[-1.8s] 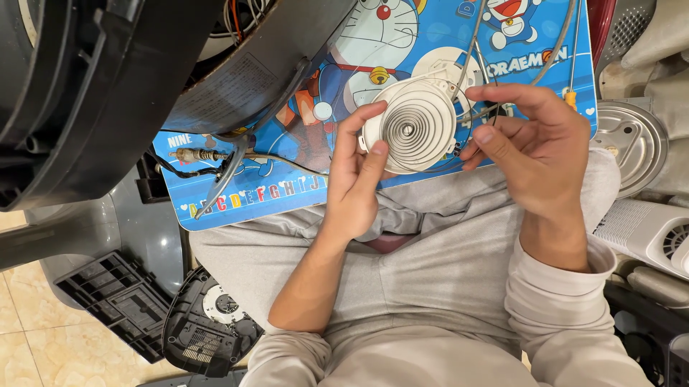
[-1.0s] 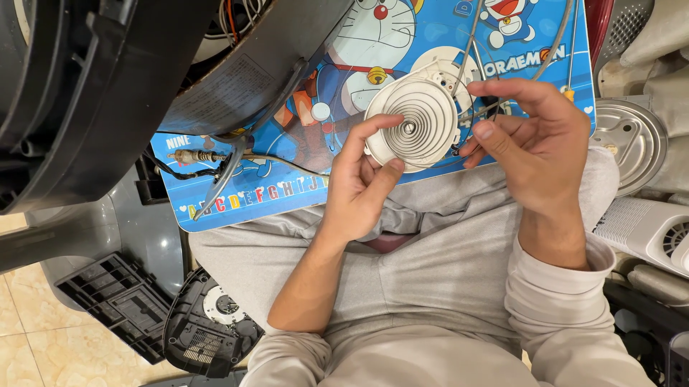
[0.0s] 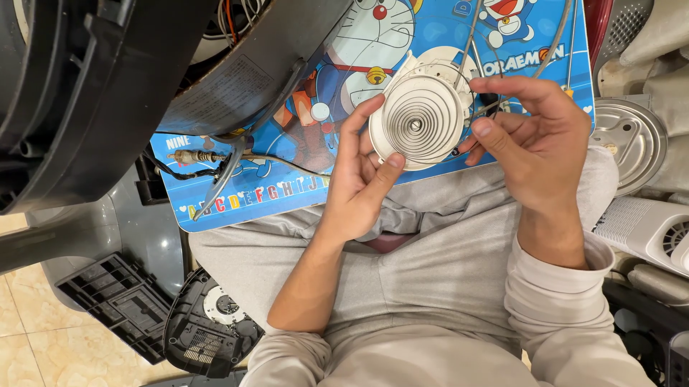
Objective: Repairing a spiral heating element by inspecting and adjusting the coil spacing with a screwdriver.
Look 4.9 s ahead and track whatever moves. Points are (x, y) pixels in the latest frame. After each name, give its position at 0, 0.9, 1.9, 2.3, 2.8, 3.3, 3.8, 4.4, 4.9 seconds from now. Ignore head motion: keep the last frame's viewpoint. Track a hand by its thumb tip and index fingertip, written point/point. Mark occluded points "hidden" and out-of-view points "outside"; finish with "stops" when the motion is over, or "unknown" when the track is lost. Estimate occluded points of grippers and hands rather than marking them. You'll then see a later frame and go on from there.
white round plastic spring housing: (418, 118) (417, 117) (415, 122) (418, 125) (420, 125) (421, 128) (426, 132) (432, 136) (434, 139)
spiral metal coil spring: (417, 124) (417, 122) (414, 125) (417, 128) (419, 128) (420, 131) (425, 138) (432, 140) (433, 143)
left hand: (402, 160)/(379, 99) (404, 158)/(378, 97) (401, 162)/(378, 99) (404, 163)/(385, 100) (405, 163)/(382, 101) (404, 165)/(385, 103) (407, 168)/(395, 105) (412, 172)/(406, 108) (412, 173)/(410, 110)
right hand: (478, 128)/(495, 90) (476, 128)/(500, 88) (480, 121)/(504, 91) (467, 124)/(491, 90) (476, 122)/(498, 85) (486, 114)/(493, 82) (512, 104)/(511, 66) (526, 104)/(520, 54) (542, 106)/(513, 76)

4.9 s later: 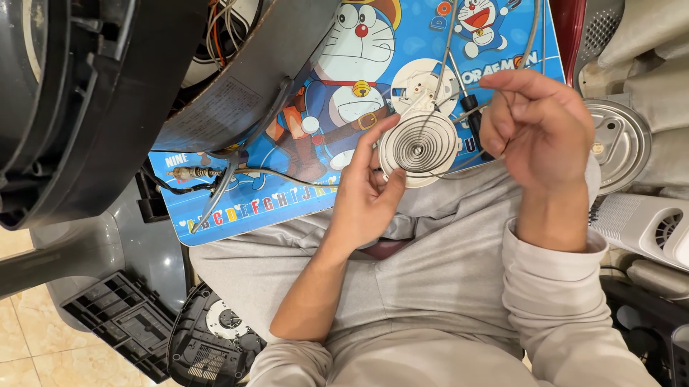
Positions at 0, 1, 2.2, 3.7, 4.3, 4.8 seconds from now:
spiral metal coil spring: (419, 148) (427, 156) (409, 139) (408, 139) (418, 149) (417, 146)
left hand: (400, 178)/(394, 117) (404, 185)/(407, 123) (394, 167)/(375, 112) (392, 169)/(391, 121) stops
right hand: (520, 108)/(489, 81) (572, 81)/(568, 92) (511, 84)/(521, 68) (471, 99)/(475, 85) (454, 131)/(457, 109) (450, 118)/(440, 100)

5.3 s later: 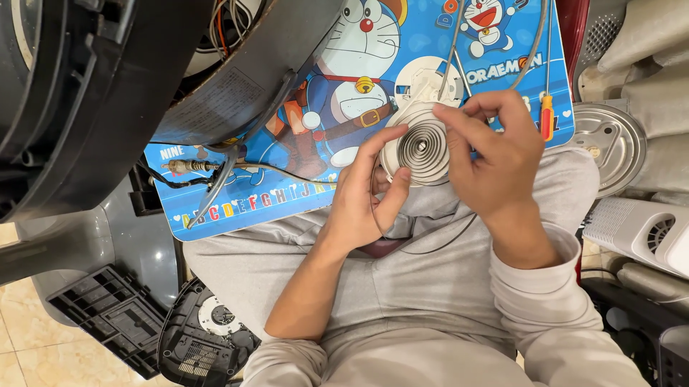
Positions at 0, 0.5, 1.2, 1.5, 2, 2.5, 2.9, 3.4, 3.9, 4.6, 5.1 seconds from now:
white round plastic spring housing: (420, 141) (423, 143) (426, 142) (419, 147) (405, 164) (398, 173) (395, 159) (368, 144) (351, 141) (355, 144) (361, 145)
spiral metal coil spring: (422, 144) (425, 146) (427, 147) (418, 155) (400, 175) (396, 178) (392, 162) (368, 146) (351, 143) (357, 145) (363, 146)
left hand: (405, 175)/(403, 128) (407, 176)/(397, 163) (401, 187)/(402, 170) (391, 182)/(403, 157) (402, 197)/(377, 155) (410, 175)/(397, 150) (399, 162)/(388, 135) (373, 145)/(346, 121) (353, 143)/(322, 124) (361, 142)/(327, 123) (369, 147)/(334, 133)
right hand: (452, 121)/(435, 108) (445, 121)/(429, 107) (416, 137)/(427, 114) (412, 148)/(421, 127) (393, 172)/(401, 147) (406, 157)/(408, 157) (422, 163)/(409, 132) (413, 203)/(426, 128) (365, 216)/(378, 185) (371, 192)/(359, 190) (370, 194)/(366, 196)

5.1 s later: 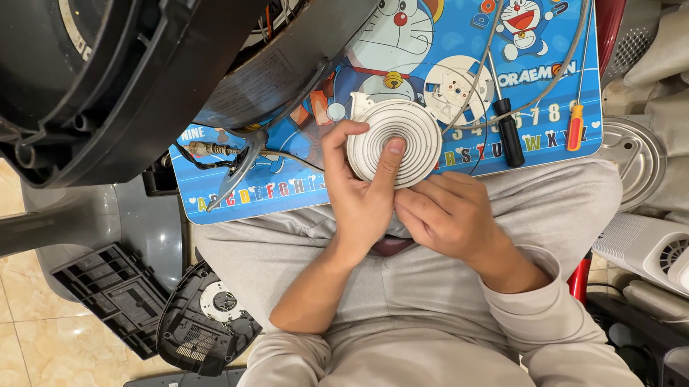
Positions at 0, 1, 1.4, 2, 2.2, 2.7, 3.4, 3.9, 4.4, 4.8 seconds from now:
white round plastic spring housing: (393, 141) (397, 145) (384, 139) (374, 135) (380, 138) (389, 141) (417, 156) (392, 143) (378, 138) (363, 132)
spiral metal coil spring: (394, 143) (397, 146) (386, 141) (378, 139) (383, 143) (394, 150) (416, 166) (397, 149) (380, 145) (367, 142)
left hand: (401, 144)/(367, 127) (409, 145)/(381, 141) (388, 142)/(362, 135) (381, 137)/(357, 122) (386, 140)/(367, 124) (394, 144)/(383, 135) (429, 163)/(415, 140) (400, 148)/(385, 139) (387, 139)/(370, 138) (368, 137)/(351, 133)
right hand: (395, 191)/(391, 193) (429, 207)/(418, 205) (447, 210)/(426, 204) (558, 188)/(548, 172) (544, 196)/(532, 182) (437, 238)/(430, 180) (447, 154)/(442, 140) (435, 164)/(472, 124) (446, 159)/(431, 171) (529, 134)/(509, 140)

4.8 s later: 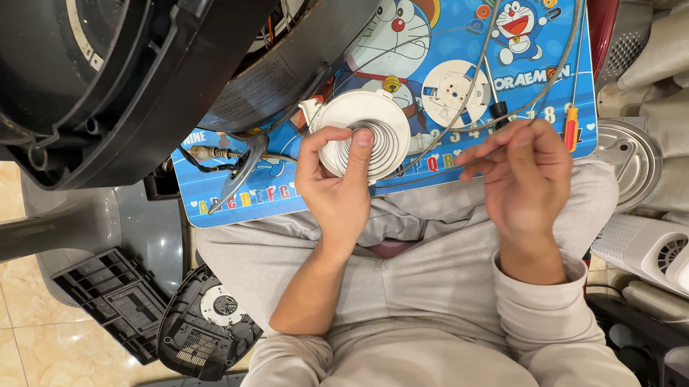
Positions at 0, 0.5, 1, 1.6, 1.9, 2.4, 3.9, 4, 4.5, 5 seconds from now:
white round plastic spring housing: (361, 134) (359, 135) (380, 141) (411, 150) (418, 155) (422, 158) (418, 155) (420, 158) (431, 166) (435, 172)
spiral metal coil spring: (365, 144) (366, 144) (386, 146) (415, 161) (422, 168) (423, 171) (416, 163) (417, 166) (424, 175) (426, 171)
left hand: (366, 140)/(350, 136) (363, 139)/(350, 140) (384, 144)/(370, 145) (418, 158)/(405, 141) (424, 165)/(415, 149) (427, 168)/(421, 143) (422, 164)/(416, 137) (425, 168)/(419, 141) (437, 178)/(437, 148) (442, 182)/(442, 156)
right hand: (524, 135)/(504, 141) (534, 157)/(516, 161) (633, 125)/(611, 124) (531, 150)/(544, 160) (454, 177)/(532, 166) (448, 169)/(511, 168) (514, 142)/(513, 111) (510, 140)/(509, 113) (462, 154)/(475, 126) (453, 162)/(468, 143)

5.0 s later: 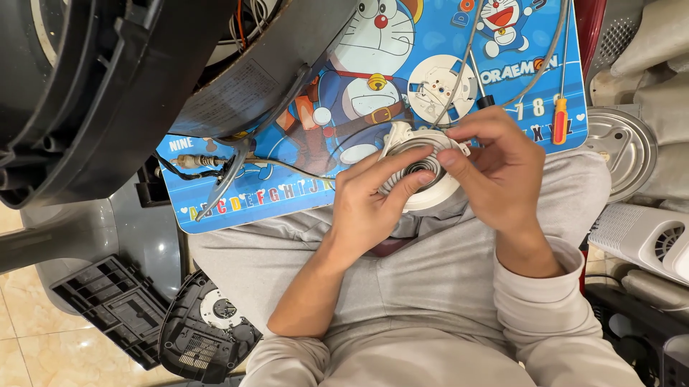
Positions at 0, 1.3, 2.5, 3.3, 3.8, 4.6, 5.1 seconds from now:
white round plastic spring housing: (422, 168) (423, 165) (429, 168) (410, 159) (380, 148) (359, 138) (348, 137)
spiral metal coil spring: (413, 167) (419, 162) (426, 168) (405, 163) (378, 151) (358, 141) (352, 142)
left hand: (429, 178)/(427, 151) (439, 169)/(396, 123) (439, 175)/(391, 119) (420, 160)/(396, 133) (389, 149)/(356, 131) (366, 139)/(334, 123) (353, 139)/(316, 133)
right hand: (440, 156)/(454, 136) (448, 144)/(448, 132) (455, 152)/(465, 138) (430, 158)/(468, 120) (448, 145)/(430, 151) (576, 107)/(546, 113) (640, 193)/(608, 201)

